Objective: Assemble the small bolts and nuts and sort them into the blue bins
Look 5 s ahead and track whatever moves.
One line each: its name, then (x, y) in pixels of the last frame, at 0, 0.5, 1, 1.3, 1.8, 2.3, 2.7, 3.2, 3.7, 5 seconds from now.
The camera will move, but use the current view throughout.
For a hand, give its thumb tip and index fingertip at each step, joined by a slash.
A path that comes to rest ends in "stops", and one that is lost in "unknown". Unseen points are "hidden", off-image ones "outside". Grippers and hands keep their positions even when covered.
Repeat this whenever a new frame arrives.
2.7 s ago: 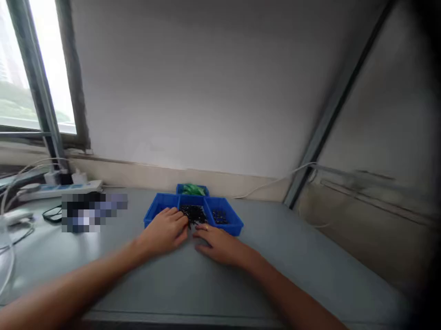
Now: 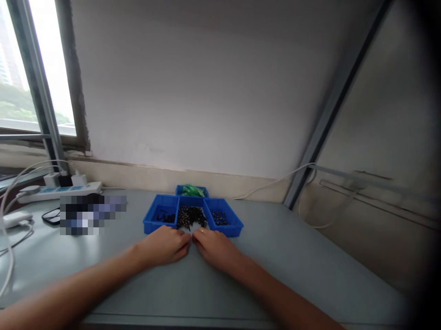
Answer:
right hand: (194, 248)/(192, 239) (191, 250)/(191, 243) (196, 240)/(192, 236) (203, 228)/(205, 219) (205, 229)/(207, 221) (206, 230)/(210, 222) (204, 231)/(209, 212) (195, 249)/(198, 247) (195, 242)/(197, 247) (195, 242)/(196, 247)

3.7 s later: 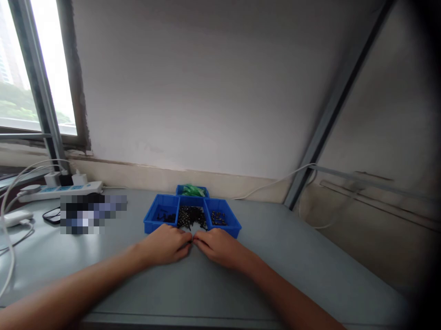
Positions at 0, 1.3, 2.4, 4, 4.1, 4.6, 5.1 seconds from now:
right hand: (196, 242)/(198, 247) (195, 242)/(197, 248) (196, 253)/(193, 244) unknown

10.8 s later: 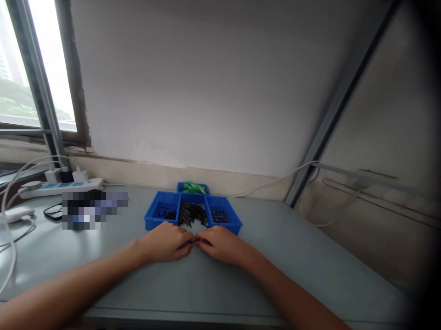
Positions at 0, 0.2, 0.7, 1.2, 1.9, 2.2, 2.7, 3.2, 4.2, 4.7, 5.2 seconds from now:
small black bolt: (194, 242) (194, 241) (194, 242) (194, 241) (193, 240) (194, 239) (192, 233) hidden hidden hidden hidden
left hand: (189, 245)/(185, 247) (188, 246)/(185, 247) (189, 246)/(185, 247) (189, 246)/(185, 247) (190, 244)/(186, 246) (193, 242)/(190, 244) (190, 236)/(189, 235) (182, 215)/(181, 211) (189, 250)/(185, 248) (186, 248)/(183, 242) (185, 248)/(183, 241)
right hand: (197, 246)/(199, 245) (198, 244)/(199, 246) (198, 243)/(199, 247) (197, 246)/(200, 246) (197, 245)/(199, 246) (195, 249)/(195, 245) (196, 240)/(193, 239) (196, 245)/(191, 234) (193, 239)/(190, 227) (191, 241)/(187, 230) (192, 242)/(191, 236)

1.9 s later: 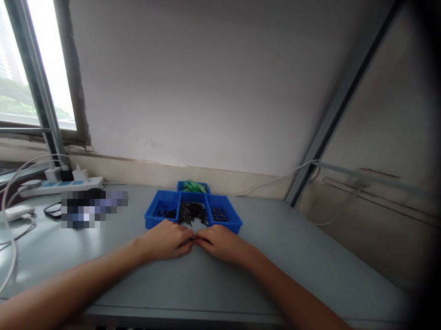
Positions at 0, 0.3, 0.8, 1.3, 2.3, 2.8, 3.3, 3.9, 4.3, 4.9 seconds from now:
left hand: (190, 243)/(187, 245) (193, 241)/(190, 242) (190, 235)/(189, 234) (182, 214)/(181, 210) (189, 249)/(185, 247) (186, 246)/(183, 241) (185, 246)/(183, 240) (185, 244)/(183, 237) (186, 245)/(184, 239) (187, 248)/(184, 243)
right hand: (197, 244)/(200, 245) (195, 248)/(195, 244) (196, 239)/(193, 238) (196, 243)/(191, 233) (194, 238)/(190, 226) (192, 240)/(187, 229) (192, 241)/(191, 235) (195, 245)/(194, 239) (196, 245)/(196, 250) (196, 244)/(194, 245)

